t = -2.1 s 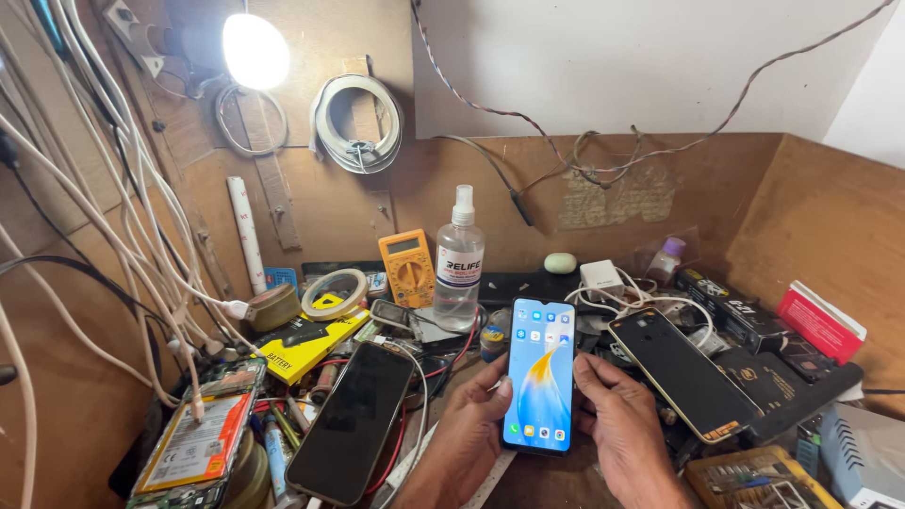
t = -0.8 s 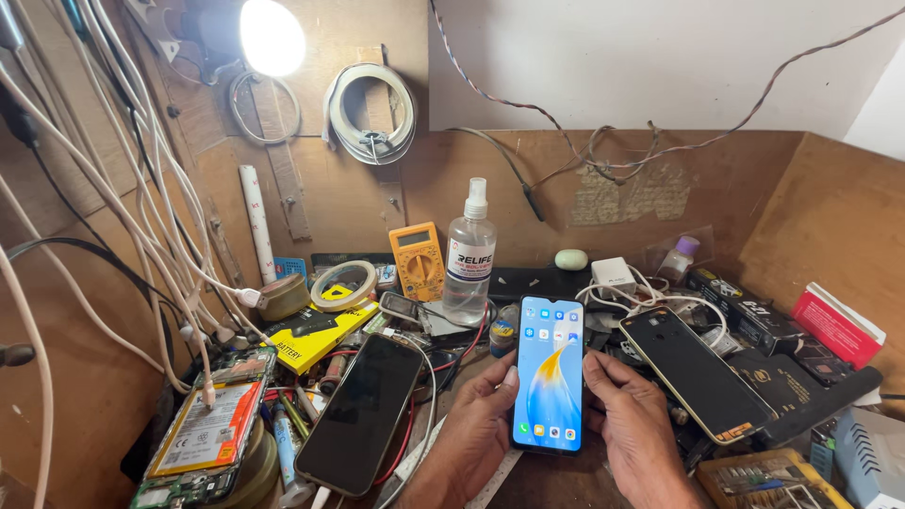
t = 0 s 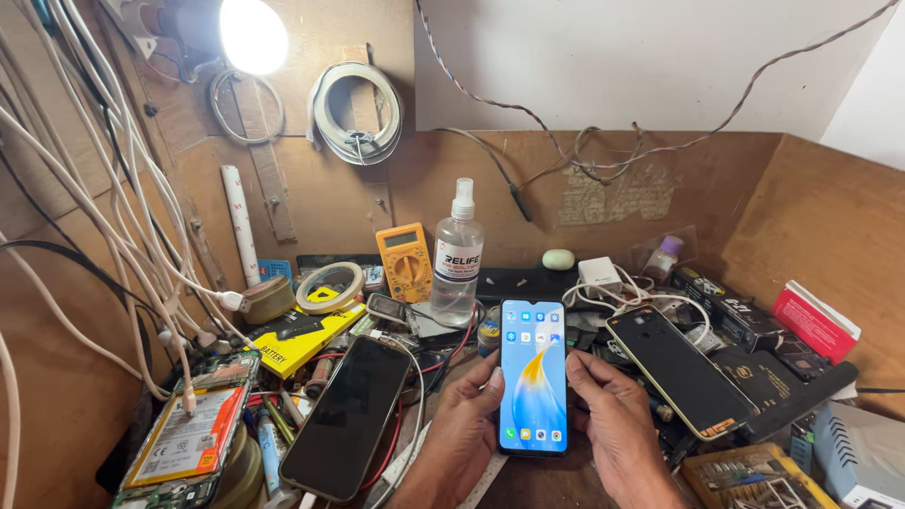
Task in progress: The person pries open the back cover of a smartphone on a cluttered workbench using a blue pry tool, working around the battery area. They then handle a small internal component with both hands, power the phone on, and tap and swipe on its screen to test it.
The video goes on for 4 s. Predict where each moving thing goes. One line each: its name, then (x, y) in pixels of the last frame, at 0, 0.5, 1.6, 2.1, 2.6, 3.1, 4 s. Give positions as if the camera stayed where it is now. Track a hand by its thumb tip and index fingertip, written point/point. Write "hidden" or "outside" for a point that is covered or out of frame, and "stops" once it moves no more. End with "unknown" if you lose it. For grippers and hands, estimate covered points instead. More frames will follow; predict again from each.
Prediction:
smartphone with lit screen: (533, 376) (528, 371) (530, 372) (530, 371) (529, 372) (530, 360) (519, 365)
left hand: (501, 372)/(516, 347) (498, 369)/(512, 343) (499, 369)/(514, 345) (498, 369)/(513, 344) (497, 369)/(512, 346) (498, 360)/(514, 334) (483, 355)/(506, 343)
right hand: (574, 360)/(554, 353) (543, 392)/(542, 351) (566, 372)/(552, 362) (557, 373)/(545, 358) (539, 382)/(533, 367) (568, 363)/(548, 350) (537, 387)/(534, 350)

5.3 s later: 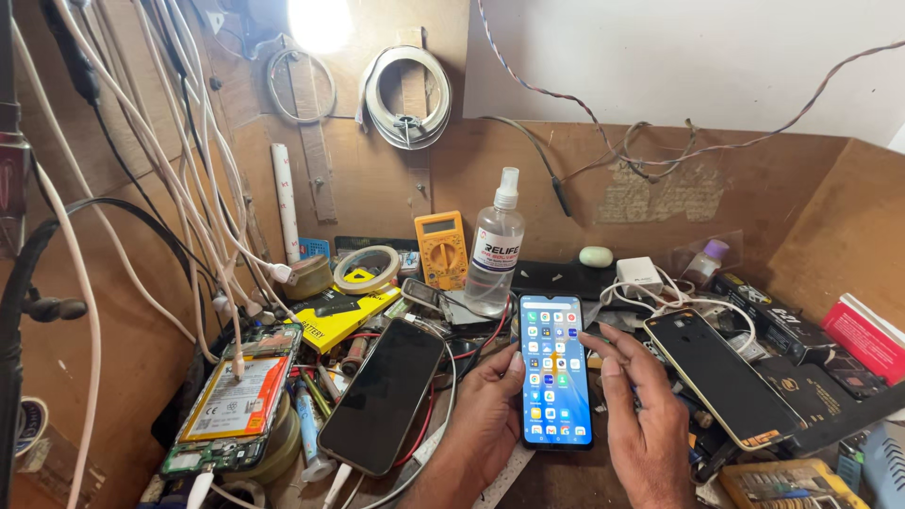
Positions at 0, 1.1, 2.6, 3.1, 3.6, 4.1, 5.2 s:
right hand: (611, 360)/(609, 330) (630, 357)/(630, 335) (603, 367)/(584, 354) (594, 372)/(576, 359) (630, 360)/(613, 343) (615, 362)/(602, 350) (600, 368)/(583, 360)

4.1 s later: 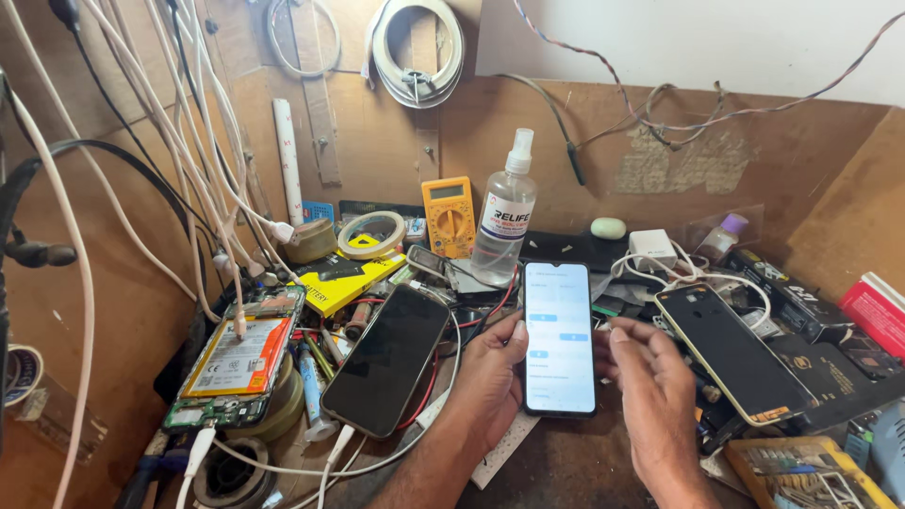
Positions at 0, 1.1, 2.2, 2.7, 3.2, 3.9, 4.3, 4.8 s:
right hand: (622, 336)/(609, 324) (606, 342)/(589, 334) stops

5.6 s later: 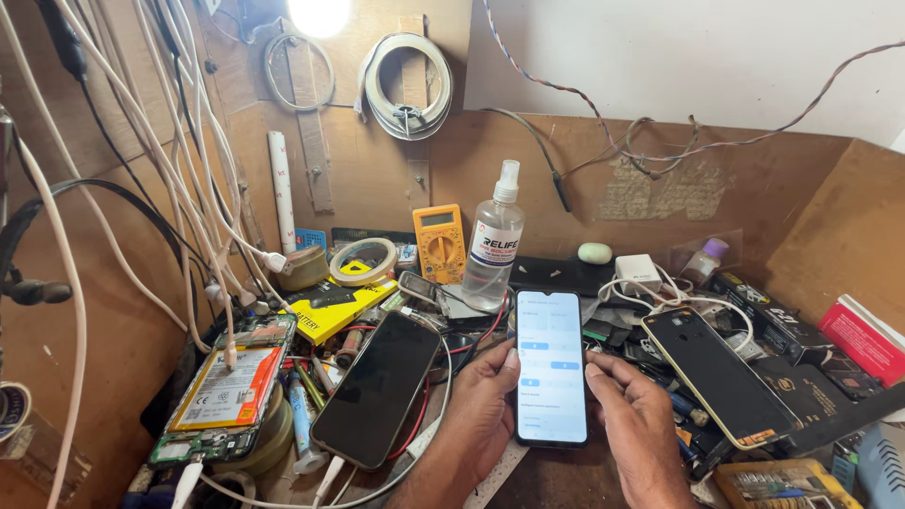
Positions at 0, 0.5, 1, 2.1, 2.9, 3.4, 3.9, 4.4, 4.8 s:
smartphone with lit screen: (550, 366) (551, 367) (551, 368) (542, 365) (494, 347) (478, 349) (493, 361) (500, 365) (502, 366)
left hand: (517, 356)/(538, 340) (520, 354)/(539, 338) (518, 350)/(541, 347) (433, 298)/(500, 334) (493, 320)/(489, 301) (500, 324)/(467, 294) (531, 340)/(479, 310) (538, 348)/(467, 306) (540, 354)/(472, 312)
right hand: (593, 369)/(577, 359) (593, 369)/(580, 358) (597, 365)/(578, 355) (621, 364)/(610, 363) (548, 389)/(557, 365) (528, 414)/(533, 382) (557, 405)/(542, 414) (555, 413)/(542, 429) (554, 414)/(550, 438)

